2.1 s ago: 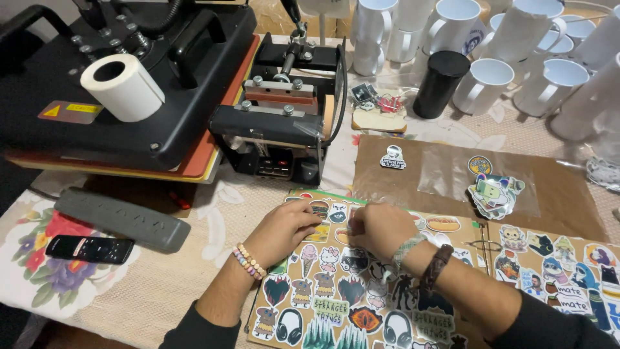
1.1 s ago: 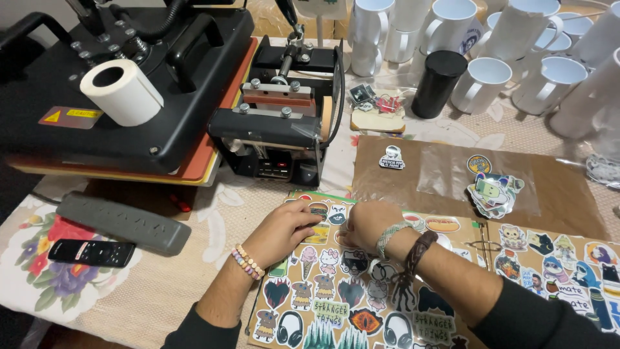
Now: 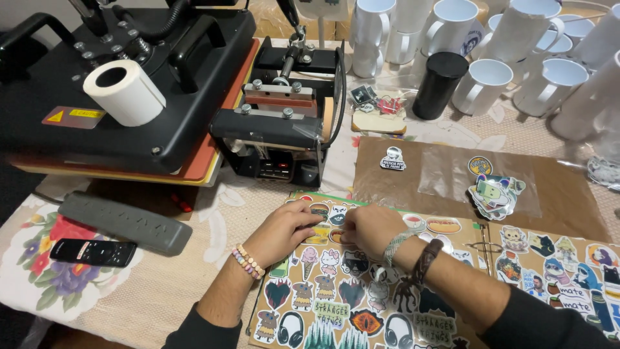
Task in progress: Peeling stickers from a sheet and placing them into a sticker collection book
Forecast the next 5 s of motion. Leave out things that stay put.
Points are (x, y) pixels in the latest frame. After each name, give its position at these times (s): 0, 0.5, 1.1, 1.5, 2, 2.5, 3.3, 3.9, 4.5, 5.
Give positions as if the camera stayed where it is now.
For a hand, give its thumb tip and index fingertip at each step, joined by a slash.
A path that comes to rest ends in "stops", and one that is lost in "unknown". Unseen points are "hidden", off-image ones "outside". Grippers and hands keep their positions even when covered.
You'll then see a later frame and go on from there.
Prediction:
hamburger sticker: hidden hidden (378, 251) (377, 251) (378, 249) (378, 248) (366, 242) stops
left hand: (314, 232)/(324, 219) (314, 232)/(324, 219) (313, 234)/(323, 220) (314, 233)/(322, 219) (303, 218)/(320, 205) (305, 221)/(322, 207) (306, 223)/(322, 209) (305, 227)/(321, 210) (291, 214)/(306, 201) (268, 238)/(284, 229)
right hand: (344, 239)/(351, 235) (350, 218)/(351, 207) (359, 229)/(369, 217) (388, 262)/(386, 241) (381, 263)/(385, 240) (378, 251)/(381, 243) (364, 242)/(370, 237) (365, 237)/(372, 217) (359, 229)/(363, 219) (293, 266)/(293, 244)

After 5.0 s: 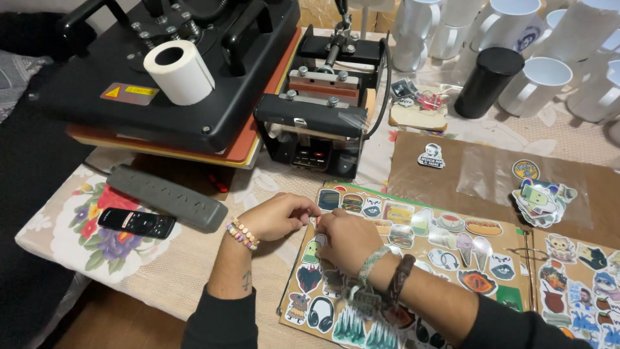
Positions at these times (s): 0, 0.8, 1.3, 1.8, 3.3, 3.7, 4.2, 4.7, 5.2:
left hand: (299, 224)/(315, 217) (293, 241)/(313, 219) (300, 280)/(320, 219) (301, 279)/(317, 215) (307, 257)/(321, 215) (306, 257)/(320, 215) (305, 257)/(319, 213) (305, 257)/(318, 215) (328, 253)/(331, 225)
right hand: (321, 253)/(322, 233) (310, 249)/(323, 238) (312, 246)/(325, 238) (316, 233)/(325, 227) (336, 248)/(345, 248) (335, 247)/(343, 246) (330, 247)/(341, 242) (335, 241)/(341, 231) (359, 265)/(364, 241)

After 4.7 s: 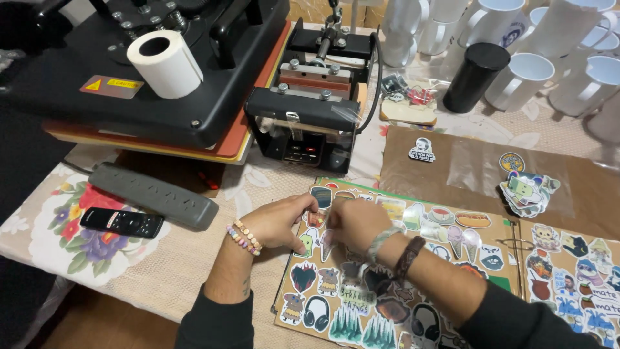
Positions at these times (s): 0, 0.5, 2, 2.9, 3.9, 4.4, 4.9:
left hand: (301, 254)/(313, 211) (325, 248)/(327, 221) (322, 263)/(328, 229) stops
right hand: (331, 237)/(336, 226) (355, 260)/(359, 236) (343, 242)/(349, 242) (352, 228)/(360, 216) (382, 265)/(380, 243) (376, 257)/(381, 244) (378, 255)/(382, 245)

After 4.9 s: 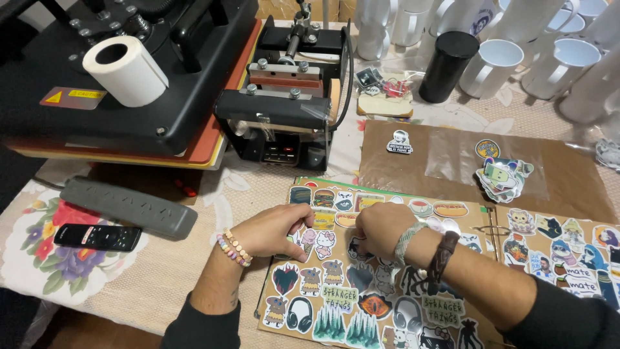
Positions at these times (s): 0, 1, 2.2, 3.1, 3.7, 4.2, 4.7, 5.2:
white headphones sticker: hidden hidden (414, 246) (412, 246) (412, 247) (411, 248) (393, 232) (395, 234)
right hand: (362, 250)/(365, 239) (345, 247)/(347, 232) (429, 225)/(428, 217) (414, 252)/(419, 242) (417, 246)/(414, 242) (414, 250)/(411, 244) (401, 238)/(402, 237) (398, 237)/(406, 240)

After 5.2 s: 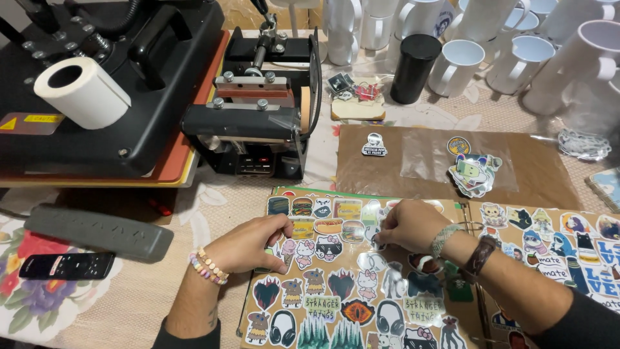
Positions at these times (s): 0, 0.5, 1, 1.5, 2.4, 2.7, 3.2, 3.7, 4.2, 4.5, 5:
white headphones sticker: (370, 262) (370, 262) (368, 261) (368, 260) (368, 260) (368, 261) (368, 259) (411, 202) (390, 241) (385, 240) (394, 242)
right hand: (378, 238)/(386, 241) (368, 231)/(382, 223) (381, 261)/(381, 256) (375, 264)/(375, 254) (372, 264)/(373, 261) (372, 260)/(372, 257) (373, 255)/(378, 256) (418, 212)/(424, 206) (398, 244)/(401, 238) (395, 243)/(397, 237) (394, 240)/(399, 227)

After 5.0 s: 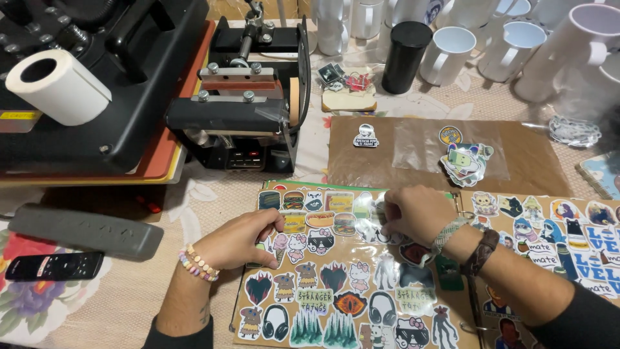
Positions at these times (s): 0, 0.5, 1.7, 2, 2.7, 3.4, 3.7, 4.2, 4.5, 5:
face sticker with dark lips: (438, 233) (438, 233) (438, 233) (438, 233) (438, 233) (438, 233) (438, 233) (436, 232) (429, 224) (343, 243)
right hand: (387, 232)/(393, 218) (446, 178)/(456, 182) (438, 246)/(435, 223) (440, 232)/(437, 214) (471, 152)/(470, 142) (439, 239)/(438, 221) (442, 230)/(445, 219) (445, 235)/(444, 231) (434, 225)/(438, 222) (350, 242)/(350, 226)

